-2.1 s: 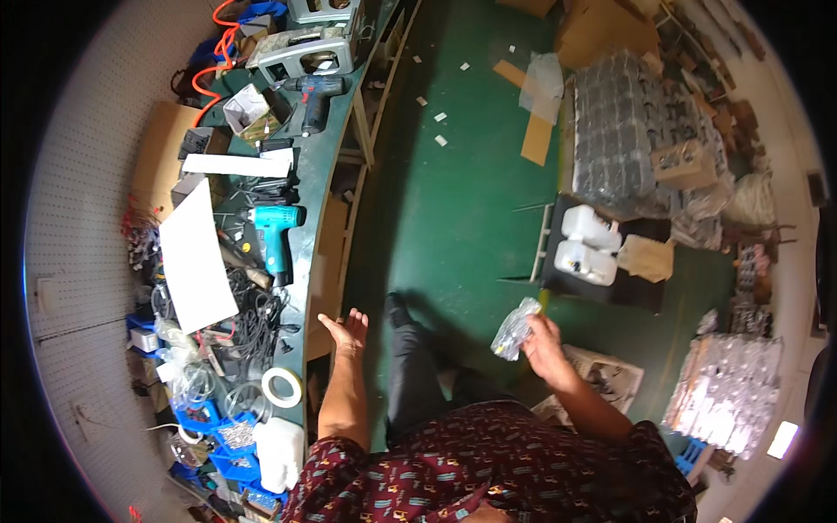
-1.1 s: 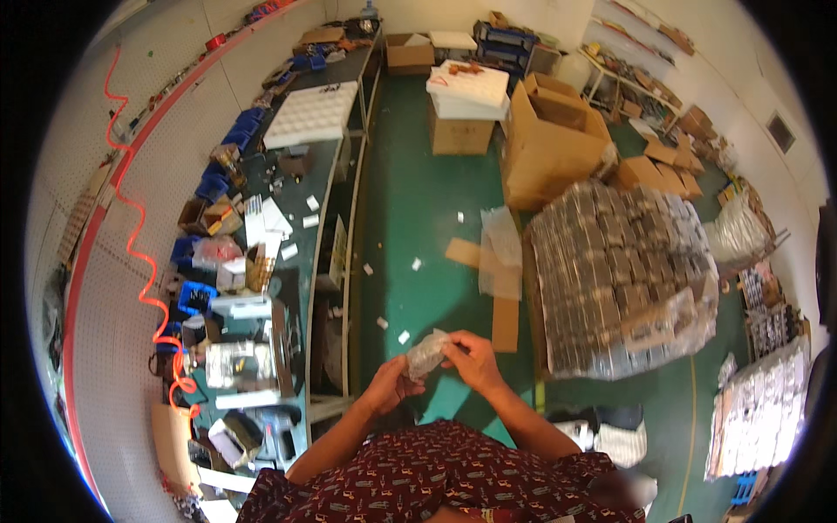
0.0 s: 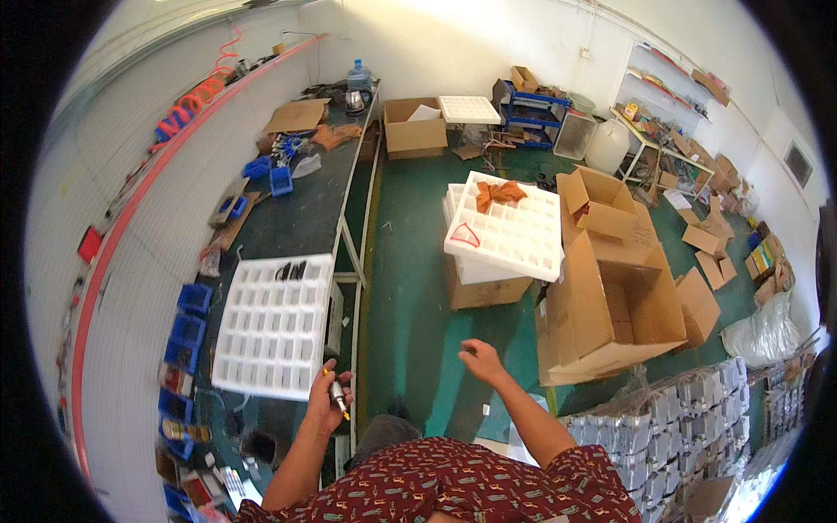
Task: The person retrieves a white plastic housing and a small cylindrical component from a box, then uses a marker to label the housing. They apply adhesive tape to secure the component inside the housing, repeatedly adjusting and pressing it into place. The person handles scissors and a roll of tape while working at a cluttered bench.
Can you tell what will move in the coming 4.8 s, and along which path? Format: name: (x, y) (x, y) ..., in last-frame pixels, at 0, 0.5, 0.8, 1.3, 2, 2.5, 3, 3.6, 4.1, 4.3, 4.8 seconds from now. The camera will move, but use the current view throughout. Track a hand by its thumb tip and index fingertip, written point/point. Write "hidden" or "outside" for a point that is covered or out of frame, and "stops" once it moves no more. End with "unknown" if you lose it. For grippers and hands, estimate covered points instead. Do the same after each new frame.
metal cylindrical component with yellow tips: (337, 394) (362, 254) (376, 202) (358, 167) (351, 143) (365, 132) (367, 130) (372, 156) (372, 212) (389, 251) (389, 378)
left hand: (332, 373)/(332, 362) (368, 239)/(370, 237) (384, 192)/(385, 195) (363, 157)/(364, 160) (347, 139)/(346, 143) (360, 129)/(359, 134) (353, 127)/(356, 132) (359, 158)/(357, 160) (366, 220)/(361, 226) (394, 264)/(387, 272) (399, 381)/(395, 388)
right hand: (460, 354)/(462, 345) (466, 289)/(469, 288) (471, 267)/(472, 272) (458, 207)/(461, 211) (364, 103)/(365, 96) (364, 105)/(363, 101) (367, 98)/(366, 101) (351, 142)/(349, 145) (349, 205)/(350, 214) (380, 241)/(387, 252) (383, 375)/(386, 378)

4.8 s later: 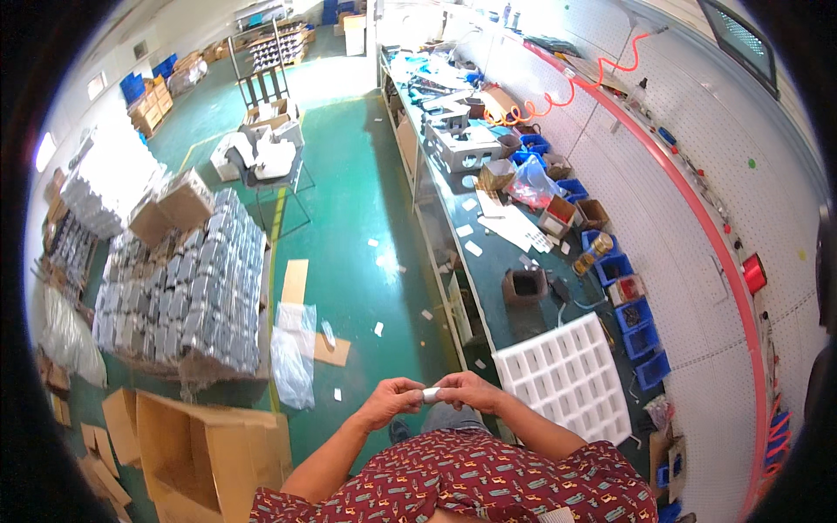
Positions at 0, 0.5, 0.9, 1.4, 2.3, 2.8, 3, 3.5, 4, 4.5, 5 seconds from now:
metal cylindrical component with yellow tips: (430, 395) (358, 221) (333, 154) (365, 96) (424, 65) stops
white foam strip: hidden (448, 96) (448, 96) (448, 96) (447, 110) (420, 55) (418, 54) (419, 52) (415, 51) (428, 43) (433, 46)
left hand: (419, 393)/(423, 387) (353, 220)/(358, 229) (326, 153)/(330, 159) (361, 94)/(363, 99) (421, 61)/(424, 69) (428, 60)/(433, 66) (427, 60)/(432, 67) (422, 59)/(425, 65) (429, 61)/(432, 66) (422, 63)/(425, 67) (420, 64)/(427, 65)
right hand: (437, 395)/(434, 395) (362, 212)/(362, 221) (375, 133)/(374, 138) (460, 108)/(463, 111) (463, 120)/(470, 123) (426, 69)/(434, 70) (424, 66)/(431, 67) (424, 65)/(429, 66) (431, 59)/(437, 64) (429, 58)/(436, 63) (423, 62)/(433, 68)

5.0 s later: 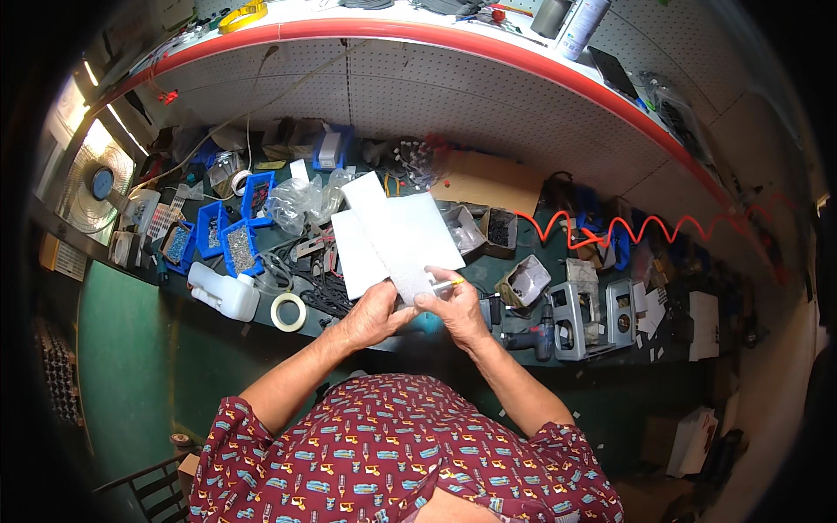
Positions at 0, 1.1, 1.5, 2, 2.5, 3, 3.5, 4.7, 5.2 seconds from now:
metal cylindrical component with yellow tips: (433, 288) (424, 317) (426, 316) (429, 314) (484, 303) (539, 329) (560, 339) (588, 350) (549, 322)
white foam strip: (390, 239) (435, 266) (430, 279) (424, 287) (475, 268) (546, 295) (574, 307) (608, 322) (563, 289)
large white foam sheet: (405, 238) (405, 238) (405, 238) (405, 238) (405, 238) (405, 238) (405, 238) (384, 235) (386, 138)
left hand: (417, 310)/(418, 289) (419, 324)/(419, 309) (422, 317)/(420, 306) (424, 313)/(423, 304) (391, 328)/(391, 314) (310, 353)/(307, 350) (377, 355)/(368, 357) (374, 253)/(382, 257) (356, 179)/(359, 184)
right hand: (418, 300)/(428, 273) (432, 312)/(433, 312) (429, 317)/(433, 300) (429, 318)/(433, 295) (487, 301)/(487, 295) (549, 326)/(545, 318) (573, 336)/(571, 329) (601, 350)/(596, 340) (565, 321)/(559, 312)

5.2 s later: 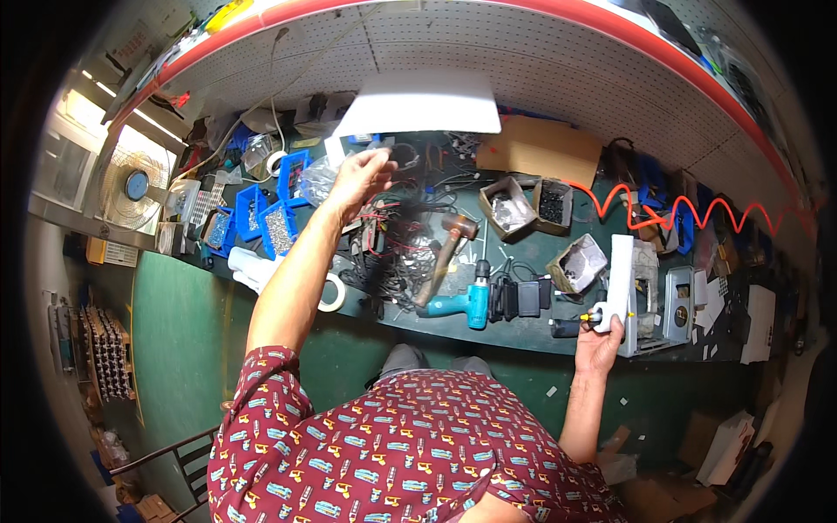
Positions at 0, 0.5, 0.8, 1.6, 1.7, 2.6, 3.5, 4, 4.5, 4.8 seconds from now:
metal cylindrical component with yellow tips: (599, 316) (538, 305) (503, 276) (373, 269) (349, 274) (280, 267) (264, 268) (266, 269) (264, 265) (284, 266)
white foam strip: (617, 281) (552, 264) (511, 229) (359, 243) (335, 245) (268, 243) (243, 263) (249, 257) (253, 255) (283, 268)
large white foam sheet: (421, 107) (397, 138) stops
orange-handled scissors: hidden (233, 264) (233, 264) (233, 264) (237, 264) (213, 291) (244, 303) (253, 292) (256, 275) (239, 254)
left hand: (384, 156)/(390, 160) (338, 335)/(340, 337) (320, 331)/(321, 333) (244, 288)/(239, 277) (247, 281)/(243, 269) (222, 307)/(223, 292) (253, 307)/(260, 300) (258, 304)/(266, 290) (256, 295)/(257, 286) (243, 266)/(246, 269)
right hand: (616, 317)/(612, 305) (555, 302)/(551, 289) (519, 269)/(515, 259) (367, 269)/(377, 258) (342, 271)/(354, 261) (272, 269)/(285, 257) (249, 281)/(269, 267) (255, 281)/(270, 268) (254, 276)/(268, 259) (273, 272)/(287, 261)

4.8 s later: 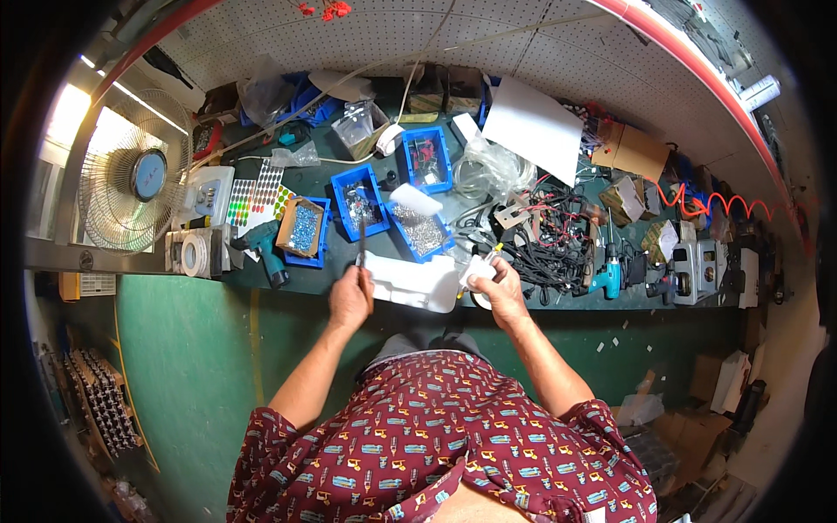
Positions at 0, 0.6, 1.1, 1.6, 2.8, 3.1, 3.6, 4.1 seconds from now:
metal cylindrical component with yellow tips: (480, 269) (457, 291) (428, 294) (410, 301) (380, 294) stops
white foam strip: (479, 272) (456, 291) (429, 292) (411, 298) (386, 294) stops
orange-handled scissors: (362, 261) (345, 282) stops
left hand: (370, 277)/(368, 279) (344, 287)/(335, 276) (416, 300)/(422, 290) (404, 311)/(403, 291) (381, 293)/(366, 292) stops
right hand: (470, 278)/(474, 262) (454, 292)/(453, 284) (426, 304)/(426, 289) (414, 302)/(413, 292) (436, 295)/(425, 279) (435, 294)/(425, 278) unknown

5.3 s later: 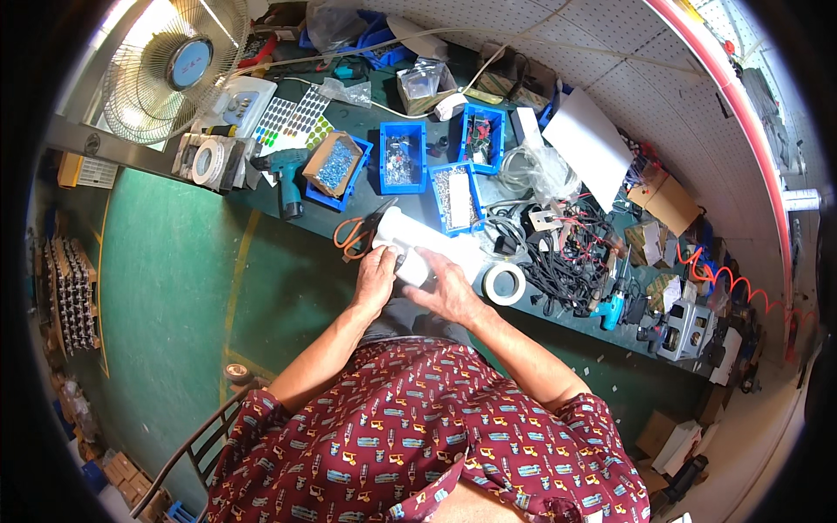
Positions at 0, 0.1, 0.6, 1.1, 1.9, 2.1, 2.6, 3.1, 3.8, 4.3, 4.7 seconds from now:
metal cylindrical component with yellow tips: (409, 265) (411, 266) (420, 266) (415, 262) (395, 255) (395, 255) (396, 254) (396, 252) (394, 256) (420, 255) (440, 261)
white foam strip: (413, 268) (416, 269) (425, 270) (419, 265) (397, 255) (398, 255) (398, 255) (401, 253) (398, 261) (426, 264) (451, 268)
left hand: (393, 247)/(403, 257) (396, 246)/(405, 256) (403, 246)/(409, 256) (410, 276)/(411, 263) (394, 256)/(394, 256) (395, 256)/(395, 258) (397, 254)/(396, 258) (401, 253)/(401, 258) (403, 268)/(398, 252) (433, 280)/(421, 239) (456, 285)/(444, 244)
right hand: (412, 286)/(421, 247) (408, 288)/(416, 252) (424, 278)/(414, 269) (413, 280)/(417, 254) (460, 274)/(459, 249) (461, 275)/(458, 252) (460, 275)/(458, 252) (433, 273)/(427, 251) (412, 274)/(411, 253) (446, 256)/(448, 233) (475, 251)/(458, 226)

